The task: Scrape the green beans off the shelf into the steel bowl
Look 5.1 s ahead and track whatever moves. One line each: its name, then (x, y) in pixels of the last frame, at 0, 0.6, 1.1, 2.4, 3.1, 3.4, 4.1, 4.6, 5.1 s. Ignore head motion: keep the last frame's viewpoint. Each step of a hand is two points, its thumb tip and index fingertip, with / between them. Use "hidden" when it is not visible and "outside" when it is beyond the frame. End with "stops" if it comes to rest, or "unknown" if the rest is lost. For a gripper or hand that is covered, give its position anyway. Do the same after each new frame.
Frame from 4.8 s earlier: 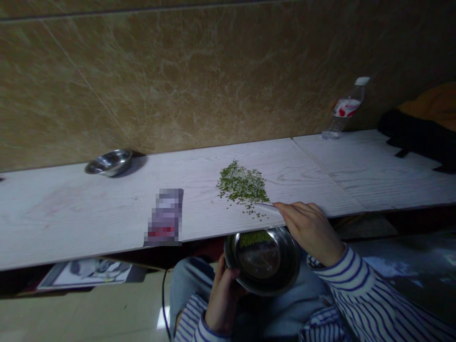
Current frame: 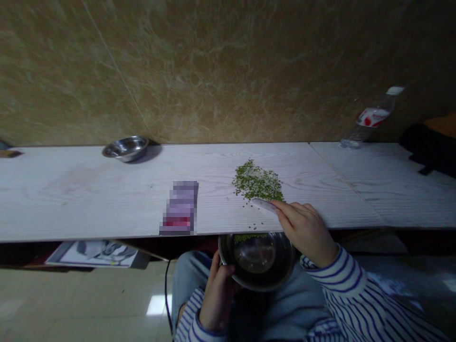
large steel bowl: (256, 258) (255, 258) (251, 257) (263, 261) (271, 266) (268, 265) (272, 267) (274, 263) (274, 263)
small knife: (270, 206) (266, 205) (257, 206) (283, 224) (303, 219) (305, 216) (284, 206) (275, 188) (287, 179)
left hand: (232, 264)/(229, 244) (231, 263)/(228, 243) (228, 261)/(225, 242) (243, 268)/(241, 247) (245, 271)/(242, 253) (244, 270)/(232, 246) (247, 268)/(234, 247) (250, 263)/(236, 247) (250, 260)/(238, 242)
right hand: (278, 212)/(270, 204) (273, 209)/(265, 202) (267, 210)/(257, 205) (297, 232)/(285, 223) (318, 227)/(308, 218) (319, 223)/(309, 215) (293, 208)/(285, 206) (281, 189)/(273, 189) (291, 180)/(286, 179)

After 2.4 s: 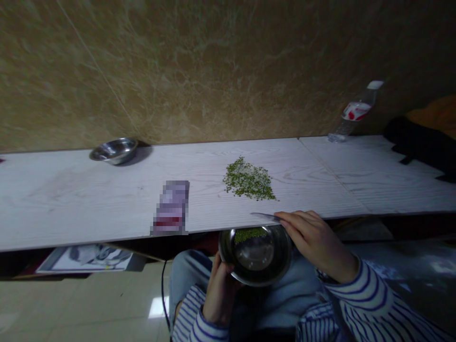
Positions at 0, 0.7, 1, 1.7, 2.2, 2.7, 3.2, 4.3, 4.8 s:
large steel bowl: (255, 254) (262, 258) (260, 258) (264, 259) (266, 255) (266, 255) (271, 256) (274, 255) (279, 256)
small knife: (271, 218) (291, 211) (292, 209) (273, 200) (265, 184) (276, 173) (279, 181) (292, 187) (293, 201)
left hand: (235, 261)/(233, 242) (238, 264)/(235, 248) (236, 263)/(226, 242) (239, 261)/(228, 243) (242, 256)/(230, 242) (242, 254)/(231, 238) (248, 256)/(234, 240) (251, 261)/(238, 240) (258, 264)/(245, 240)
right hand: (284, 224)/(274, 216) (304, 218)/(296, 210) (305, 215)/(296, 207) (281, 202)/(274, 200) (271, 184)/(263, 185) (280, 175)/(275, 174) (285, 181)/(279, 180) (299, 189)/(293, 185) (303, 203)/(293, 198)

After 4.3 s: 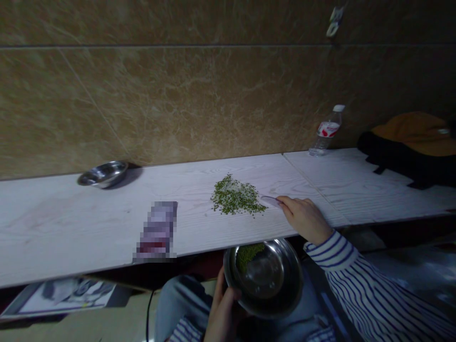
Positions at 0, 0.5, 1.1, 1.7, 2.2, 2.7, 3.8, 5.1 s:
small knife: (276, 202) (277, 216) (283, 221) (282, 223) (278, 224) (277, 224) (272, 218) (274, 220)
right hand: (282, 204)/(277, 200) (285, 218)/(277, 213) (293, 226)/(282, 219) (292, 227)/(282, 220) (289, 225)/(278, 220) (288, 227)/(277, 222) (282, 219)/(272, 215) (282, 222)/(273, 216)

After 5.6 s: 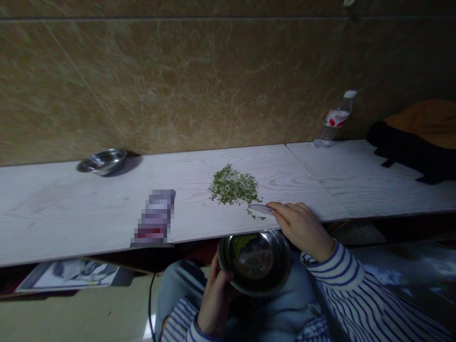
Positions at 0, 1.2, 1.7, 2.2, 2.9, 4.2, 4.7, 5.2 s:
large steel bowl: (254, 261) (258, 263) (247, 262) (236, 262) (241, 263) stops
small knife: (266, 209) (257, 229) (244, 228) (233, 222) (250, 200) (240, 194) (242, 198) (255, 204)
left hand: (232, 268)/(226, 246) (237, 269)/(231, 244) (223, 270)/(217, 244) (212, 272)/(207, 246) (215, 271)/(211, 245) (216, 266)/(214, 242) stops
right hand: (274, 212)/(265, 207) (268, 232)/(257, 224) (258, 235)/(245, 229) (244, 226)/(233, 221) (259, 202)/(249, 199) (248, 197)/(239, 195) (252, 202)/(243, 199) (265, 208)/(254, 205)

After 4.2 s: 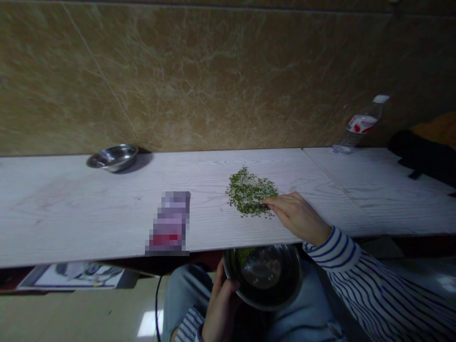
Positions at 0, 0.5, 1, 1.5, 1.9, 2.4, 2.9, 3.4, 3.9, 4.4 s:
small knife: (262, 201) (265, 206) (280, 214) (291, 223) (288, 225) (284, 225) (284, 230) (282, 231) stops
right hand: (271, 206)/(261, 203) (276, 211)/(265, 207) (293, 219)/(279, 214) (304, 228)/(291, 223) (301, 230)/(288, 225) (297, 231)/(284, 226) (299, 235)/(285, 229) (296, 236)/(283, 230) (292, 235)/(279, 228) (294, 238)/(280, 232)

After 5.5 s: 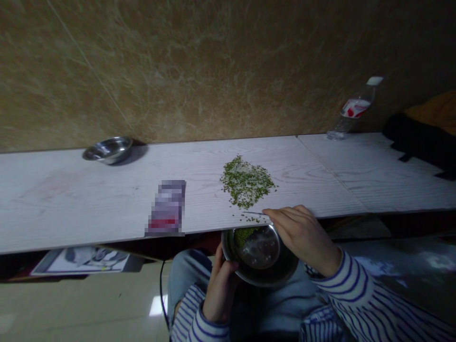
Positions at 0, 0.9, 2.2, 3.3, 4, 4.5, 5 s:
large steel bowl: (259, 253) (260, 256) (253, 254) (248, 253) (245, 253) (241, 251) (246, 253)
small knife: (262, 214) (263, 218) (251, 204) (244, 200) (240, 199) (240, 217) (246, 215)
left hand: (236, 260)/(230, 235) (235, 263)/(229, 238) (229, 263)/(223, 236) (224, 263)/(218, 236) (221, 261)/(215, 235) (217, 261)/(211, 234) (222, 263)/(215, 236)
right hand: (274, 220)/(262, 213) (275, 223)/(263, 217) (261, 207)/(251, 201) (254, 202)/(243, 196) (251, 202)/(240, 198) (251, 218)/(240, 217) (258, 216)/(247, 213)

